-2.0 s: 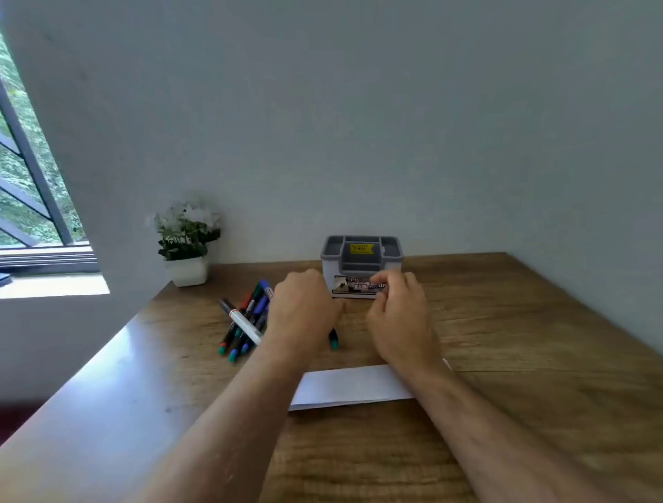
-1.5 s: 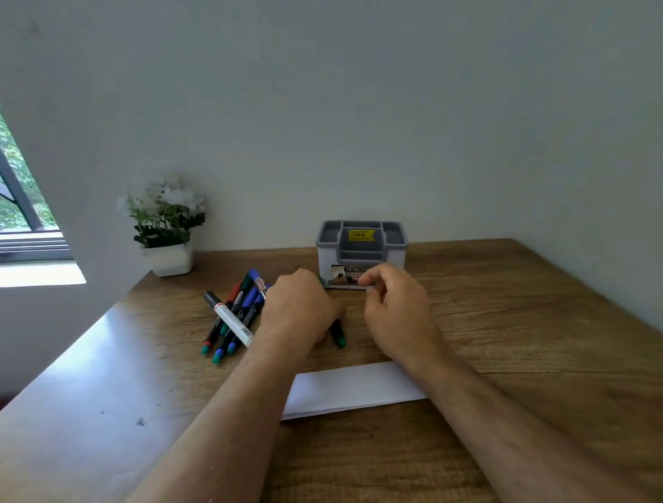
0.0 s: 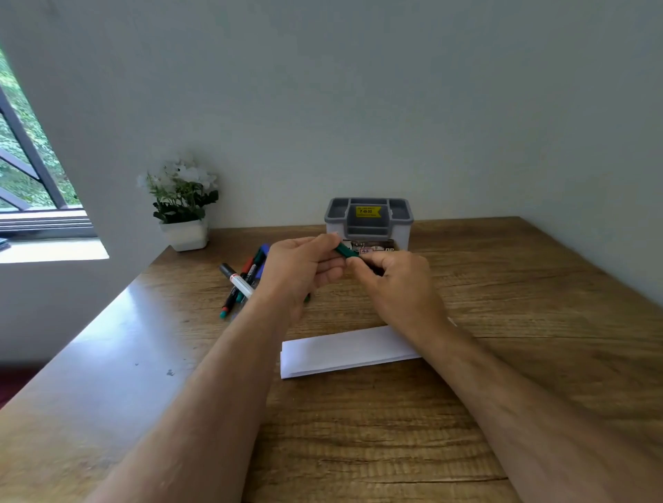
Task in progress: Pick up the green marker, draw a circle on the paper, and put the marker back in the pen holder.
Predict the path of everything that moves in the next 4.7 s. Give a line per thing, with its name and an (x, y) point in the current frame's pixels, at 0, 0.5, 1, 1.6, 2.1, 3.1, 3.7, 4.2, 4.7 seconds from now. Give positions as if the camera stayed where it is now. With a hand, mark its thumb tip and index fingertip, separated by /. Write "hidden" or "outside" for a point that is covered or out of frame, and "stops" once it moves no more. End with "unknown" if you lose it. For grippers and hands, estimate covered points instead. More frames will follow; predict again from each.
green marker: (364, 261) (392, 258) (381, 296) (373, 284) (364, 278) (362, 281) (369, 276) (410, 250) (403, 248)
green marker cap: (343, 249) hidden hidden hidden hidden hidden hidden hidden (325, 241)
folded white paper: (366, 348) (366, 348) (395, 317) stops
left hand: (337, 237)/(342, 243) (322, 252)/(337, 254) (350, 322)/(357, 307) (322, 312)/(332, 302) (323, 312)/(333, 304) (321, 311)/(334, 305) (325, 312)/(334, 304) (322, 240)/(340, 227) (313, 235)/(317, 218)
right hand: (350, 255)/(347, 256) (378, 244)/(375, 263) (368, 253)/(357, 240) (324, 296)/(322, 301) (323, 306)/(337, 307) (321, 307)/(338, 312) (327, 301)/(348, 304) (357, 251)/(368, 249) (379, 240)/(374, 237)

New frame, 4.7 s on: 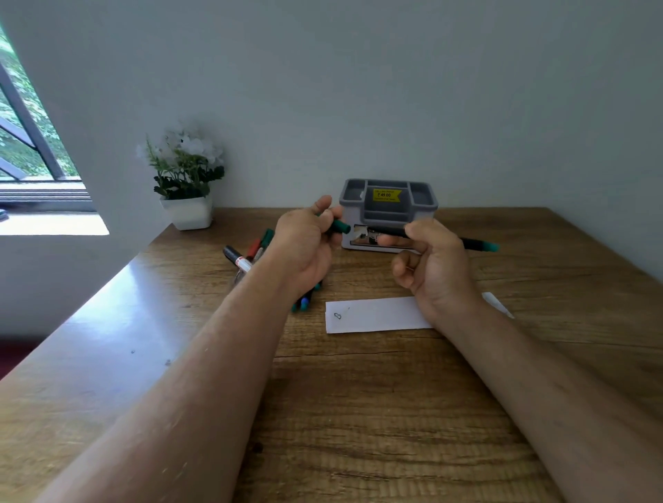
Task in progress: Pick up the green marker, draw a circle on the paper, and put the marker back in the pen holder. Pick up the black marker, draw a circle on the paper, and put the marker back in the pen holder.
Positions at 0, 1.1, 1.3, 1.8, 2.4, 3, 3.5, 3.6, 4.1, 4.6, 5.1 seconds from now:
green marker: (430, 238) (397, 228) (391, 230) (402, 233) (351, 194) (354, 166) (352, 183) stops
green marker cap: (340, 226) (354, 221) (355, 223) (367, 226) (311, 179) (352, 149) (347, 162) stops
black marker: (320, 273) (320, 273) (320, 273) (320, 273) (320, 273) (320, 273) (320, 273) (320, 273) (320, 273) (320, 273) (325, 245)
left hand: (327, 219)/(332, 200) (345, 213)/(341, 211) (345, 216)/(342, 213) (354, 221)/(347, 216) (329, 184)/(303, 167) (352, 164)/(351, 137) (370, 194)/(342, 189) (373, 193)/(344, 192) (351, 274)/(345, 258) (351, 291)/(351, 283) (333, 257)/(317, 248)
right hand: (401, 227)/(396, 223) (398, 228)/(391, 226) (391, 225)/(389, 232) (407, 218)/(388, 250) (409, 202)/(376, 262) (398, 206)/(368, 267) (393, 207)/(366, 267) (394, 207)/(367, 267) (402, 204)/(371, 260) (396, 208)/(375, 254) (404, 201)/(381, 242)

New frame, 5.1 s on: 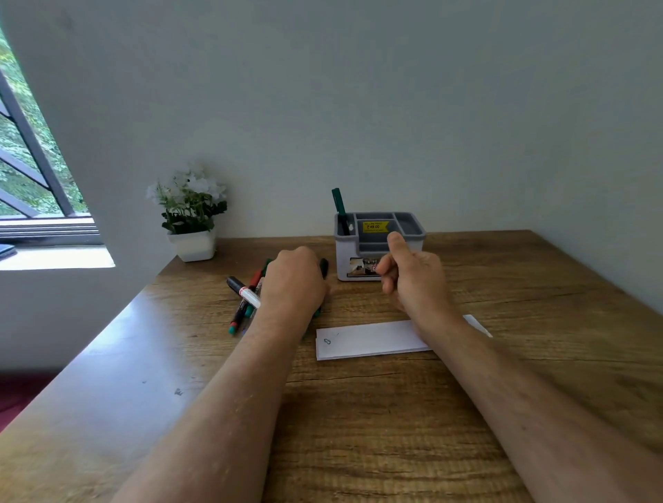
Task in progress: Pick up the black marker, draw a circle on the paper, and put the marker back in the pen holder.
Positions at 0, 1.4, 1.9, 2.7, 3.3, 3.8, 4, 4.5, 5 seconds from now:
black marker: (323, 275) (399, 252) (372, 261) (376, 260) (392, 250) (385, 296) (404, 278) (390, 291) (383, 288)
black marker cap: (323, 267) (392, 216) (354, 249) (352, 246) (319, 235) hidden hidden hidden hidden
left hand: (331, 285)/(315, 276) (397, 259)/(384, 265) (354, 227)/(358, 238) (342, 231)/(344, 236) (312, 236)/(329, 234) (342, 339)/(347, 318) (343, 337)/(349, 318) (337, 333)/(351, 312) (336, 333)/(350, 314)
right hand: (394, 233)/(374, 271) (401, 235)/(383, 238) (367, 259)/(358, 257) (366, 255)/(373, 274) (391, 252)/(380, 236) (384, 267)/(366, 268) (362, 261)/(362, 286) (351, 310)/(351, 308) (343, 310)/(363, 313)

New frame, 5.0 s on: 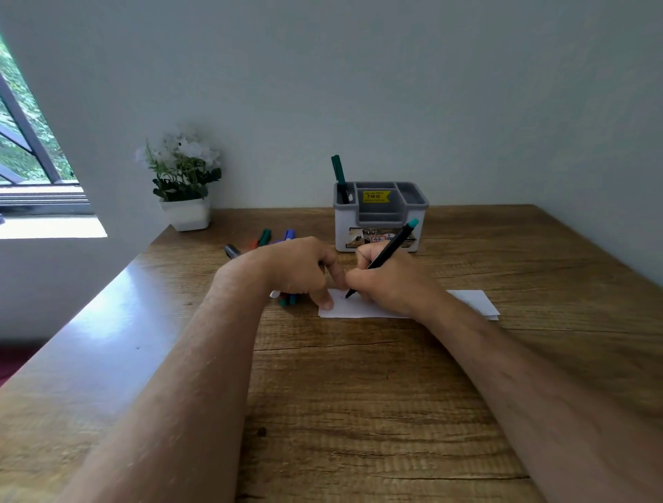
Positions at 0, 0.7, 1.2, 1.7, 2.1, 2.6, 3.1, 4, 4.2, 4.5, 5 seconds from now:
black marker: (383, 257) (383, 256) (392, 253) (383, 262) (381, 262) (383, 258) (428, 227) (408, 224) (390, 220) (384, 219) (365, 223)
black marker cap: hidden hidden hidden hidden hidden hidden (324, 232) (354, 217) (356, 213) (351, 213) (329, 208)
left hand: (334, 302)/(348, 284) (333, 303)/(347, 285) (333, 303)/(347, 287) (335, 304)/(348, 287) (334, 304)/(347, 288) (332, 304)/(347, 288) (325, 219)/(353, 216) (344, 204)/(353, 197) (346, 203)/(341, 204) (336, 204)/(333, 207) (337, 204)/(321, 197)
right hand: (341, 279)/(362, 282) (343, 277)/(360, 282) (349, 276)/(367, 279) (343, 290)/(358, 291) (343, 287)/(358, 290) (340, 285)/(362, 287) (392, 221)/(388, 217) (392, 213)/(386, 212) (380, 219)/(379, 206) (391, 213)/(383, 211) (376, 217)/(371, 232)

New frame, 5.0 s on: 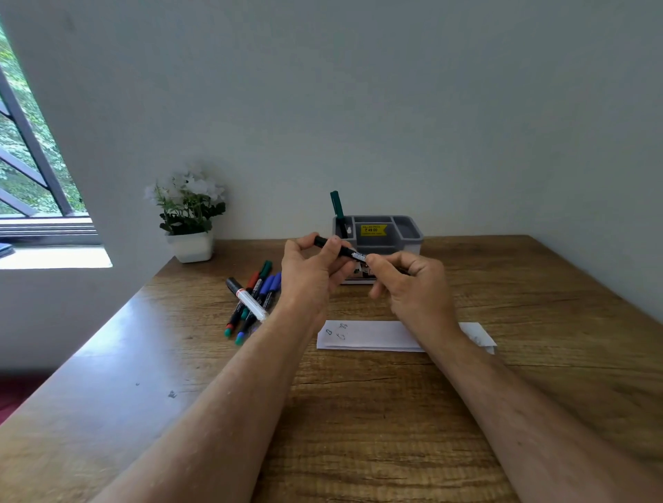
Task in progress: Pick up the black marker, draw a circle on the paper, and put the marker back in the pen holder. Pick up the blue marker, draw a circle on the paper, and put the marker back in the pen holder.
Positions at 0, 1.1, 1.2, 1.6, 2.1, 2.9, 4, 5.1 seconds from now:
black marker: (363, 258) (366, 201) (382, 188) (408, 191) (406, 212) (402, 227) stops
black marker cap: (327, 244) (342, 178) (363, 165) (406, 174) (405, 205) (403, 212) stops
blue marker: hidden (296, 292) (296, 292) (296, 292) (296, 292) (296, 292) (328, 242) (371, 242)
blue marker cap: hidden (302, 282) (302, 282) (302, 282) (302, 282) (302, 282) (321, 209) (350, 240)
left hand: (335, 240)/(320, 233) (364, 186)/(338, 164) (379, 174)/(356, 152) (407, 188)/(409, 161) (406, 187)/(397, 161) (319, 273)/(295, 269) (330, 222)/(327, 238) (343, 227)/(343, 234)
right hand: (372, 253)/(368, 267) (367, 291)/(353, 298) (368, 293)/(353, 299) (370, 283)/(363, 296) (367, 291)/(359, 300) (361, 293)/(347, 302) (356, 248)/(353, 246) (358, 245)/(363, 267)

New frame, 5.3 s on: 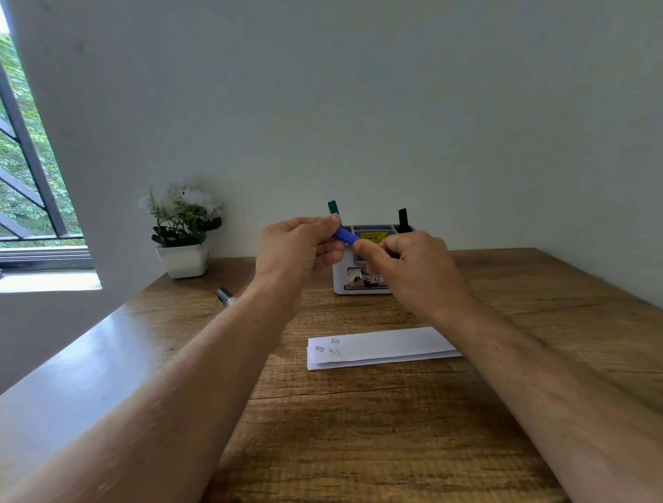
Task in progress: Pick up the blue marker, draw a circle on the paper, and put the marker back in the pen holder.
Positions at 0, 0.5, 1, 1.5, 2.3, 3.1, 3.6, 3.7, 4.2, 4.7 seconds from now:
blue marker: (371, 248) (386, 244) (393, 244) (394, 286) (385, 282) (386, 281) (387, 277) (396, 271) (429, 248) (413, 251)
blue marker cap: (345, 235) (326, 216) (324, 287) (327, 301) (329, 300) (330, 301) (331, 303) (332, 301) (338, 270) (347, 269)
left hand: (331, 219)/(332, 225) (321, 232)/(327, 206) (342, 343)/(349, 316) (336, 351)/(336, 332) (333, 348)/(341, 333) (330, 348)/(341, 332) (330, 349)/(341, 336) (330, 344)/(344, 334) (327, 286)/(338, 273) (339, 281)/(348, 272)
right hand: (359, 241)/(367, 268) (385, 225)/(366, 236) (375, 251)/(368, 261) (347, 320)/(344, 318) (340, 330)/(353, 333) (339, 327)/(355, 330) (338, 324)/(359, 325) (343, 318)/(364, 314) (378, 256)/(375, 257) (368, 253)/(374, 256)

